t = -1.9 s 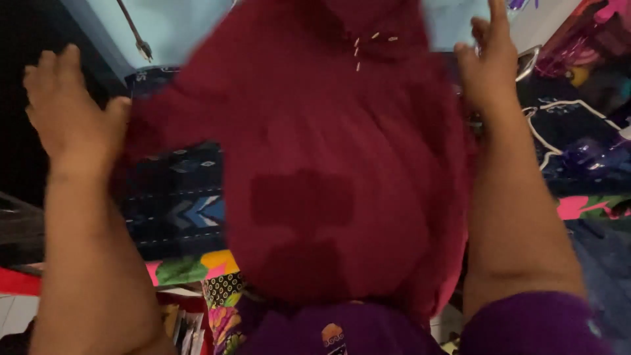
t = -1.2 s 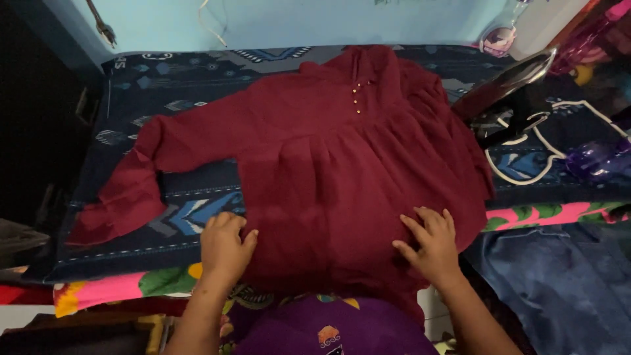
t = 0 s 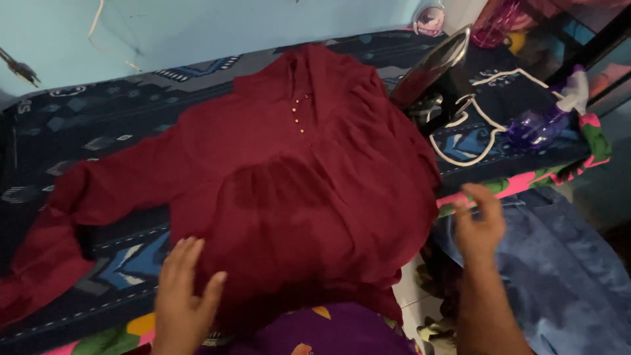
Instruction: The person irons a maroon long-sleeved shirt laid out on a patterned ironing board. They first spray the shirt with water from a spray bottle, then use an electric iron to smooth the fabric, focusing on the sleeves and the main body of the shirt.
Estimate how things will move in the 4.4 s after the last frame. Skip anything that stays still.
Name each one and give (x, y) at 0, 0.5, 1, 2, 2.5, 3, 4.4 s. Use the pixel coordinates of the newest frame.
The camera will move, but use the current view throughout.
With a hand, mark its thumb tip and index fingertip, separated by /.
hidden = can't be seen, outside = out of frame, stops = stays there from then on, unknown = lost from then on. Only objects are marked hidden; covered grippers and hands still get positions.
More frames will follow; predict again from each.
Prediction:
purple spray bottle: (542, 120) (542, 120) (541, 121) (384, 291) (383, 296) (399, 305) (373, 329)
left hand: (220, 275)/(201, 242) (247, 265)/(229, 228) (248, 262)/(230, 225) (255, 264)/(235, 231) (255, 264)/(234, 231) (253, 262)/(233, 233) (250, 259)/(233, 229)
right hand: (459, 199)/(468, 190) (575, 118)/(618, 117) (545, 107)/(577, 90) (380, 262)/(388, 238) (379, 249)/(386, 206) (391, 246)/(387, 213) (340, 278)/(309, 264)

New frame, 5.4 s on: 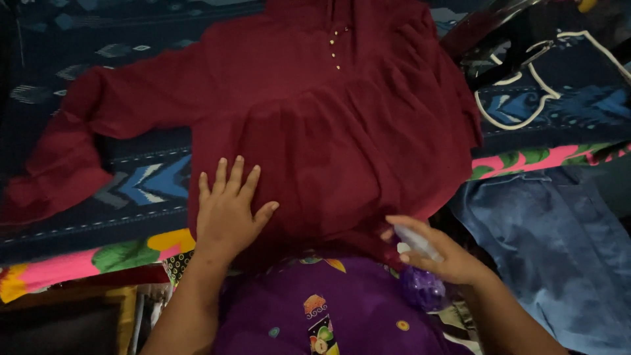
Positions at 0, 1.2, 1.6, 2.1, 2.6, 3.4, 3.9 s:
purple spray bottle: (421, 278) (421, 278) (408, 264) (408, 254) (412, 208) (568, 158) (606, 88)
left hand: (276, 201)/(256, 169) (274, 200)/(256, 166) (274, 200)/(255, 166) (274, 199)/(255, 167) (275, 200)/(256, 168) (343, 117)/(327, 87) (339, 121)/(326, 90)
right hand: (400, 255)/(390, 217) (413, 258)/(420, 235) (391, 262)/(398, 234) (400, 229)/(406, 192) (406, 152)/(407, 128) (590, 111)/(591, 100) outside

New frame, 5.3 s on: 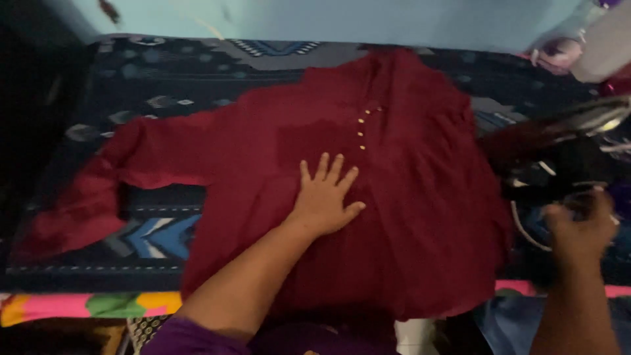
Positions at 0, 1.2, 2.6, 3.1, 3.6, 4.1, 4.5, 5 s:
maroon long-sleeved shirt: (340, 187) (331, 184) (321, 183) (312, 184) (310, 185) (312, 187) (322, 185) (311, 190)
black and chrome electric iron: (557, 153) (285, 122) (284, 90) (251, 117) (209, 120) (229, 152) (241, 181) (193, 162)
left hand: (363, 206)/(355, 168) (161, 111)/(159, 118) (141, 120)/(151, 127) (144, 113)/(151, 121) (147, 110)/(148, 121) (149, 108)/(147, 118) (148, 107)/(146, 120) (149, 106)/(145, 115)
right hand: (558, 208)/(582, 190) (305, 103)/(319, 83) (310, 73)/(320, 67) (288, 100)/(297, 86) (237, 108)/(244, 94) (263, 139)/(270, 122) (284, 171)/(289, 151) (231, 149)/(234, 133)

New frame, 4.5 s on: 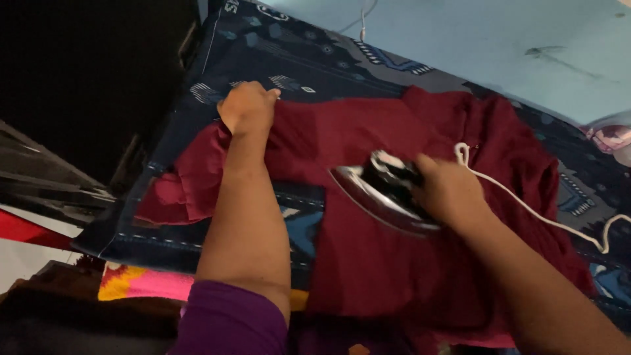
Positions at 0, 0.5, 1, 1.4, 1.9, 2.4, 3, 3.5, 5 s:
black and chrome electric iron: (389, 193) (353, 164) (393, 207) (362, 183) (379, 144) (396, 202) (374, 214) (357, 206) (411, 150)
left hand: (274, 89)/(260, 100) (285, 90)/(266, 96) (279, 111)/(265, 106) (277, 103)/(268, 102) (266, 99)/(261, 99) (264, 94)/(259, 94) (263, 89)/(255, 90) (264, 92)/(258, 91) (274, 103)/(260, 104)
right hand: (413, 190)/(421, 172) (369, 156)/(378, 143) (419, 202)/(425, 185) (388, 179)/(393, 162) (399, 133)/(410, 124) (418, 198)/(427, 185) (404, 210)/(412, 198) (386, 201)/(392, 189) (428, 140)/(440, 130)

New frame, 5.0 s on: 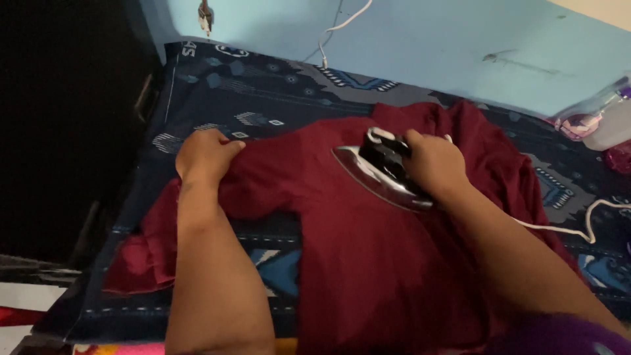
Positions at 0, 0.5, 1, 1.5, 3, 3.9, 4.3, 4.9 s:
black and chrome electric iron: (386, 170) (381, 126) (387, 129) (332, 153) (454, 268) (403, 137) (399, 150) (409, 198)
left hand: (241, 143)/(228, 145) (233, 143)/(221, 145) (229, 142)/(219, 149) (224, 137)/(218, 145) (231, 135)/(214, 134) (355, 179)/(340, 156) (340, 165)/(322, 145) (338, 166)/(322, 144)
right hand: (401, 159)/(411, 147) (396, 111)/(402, 102) (408, 120)/(419, 108) (347, 141)/(349, 126) (474, 259)/(477, 240) (398, 116)/(399, 121) (394, 129)/(398, 137) (417, 185)/(414, 189)

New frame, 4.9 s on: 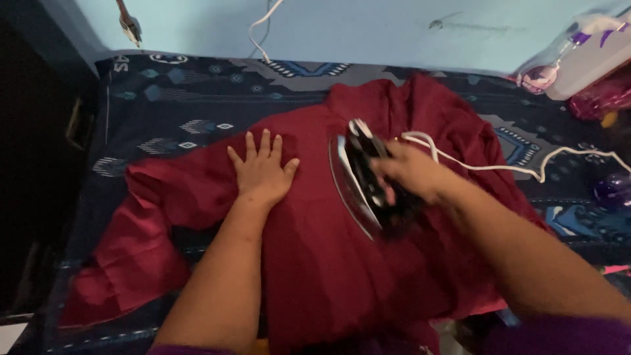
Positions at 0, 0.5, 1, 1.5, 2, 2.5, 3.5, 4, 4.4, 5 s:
maroon long-sleeved shirt: (360, 202) (360, 202) (360, 202) (360, 202) (382, 210) (375, 211) (381, 231) (374, 236) (370, 247) (381, 212)
black and chrome electric iron: (367, 180) (371, 175) (370, 168) (325, 236) (320, 257) (292, 200) (303, 228) (321, 201) (284, 188) (300, 170)
left hand: (295, 159)/(277, 139) (292, 158)/(276, 138) (322, 319)/(310, 277) outside outside/(299, 349) (179, 282)/(147, 261) outside outside outside (285, 311)/(270, 308)
right hand: (372, 167)/(371, 171) (372, 156)/(374, 164) (359, 154)/(366, 153) (318, 214)/(330, 219) (315, 235)/(321, 237) (281, 185)/(285, 176) (301, 214)/(303, 208) (339, 191)/(321, 172) (296, 171)/(286, 156) (311, 155)/(301, 135)

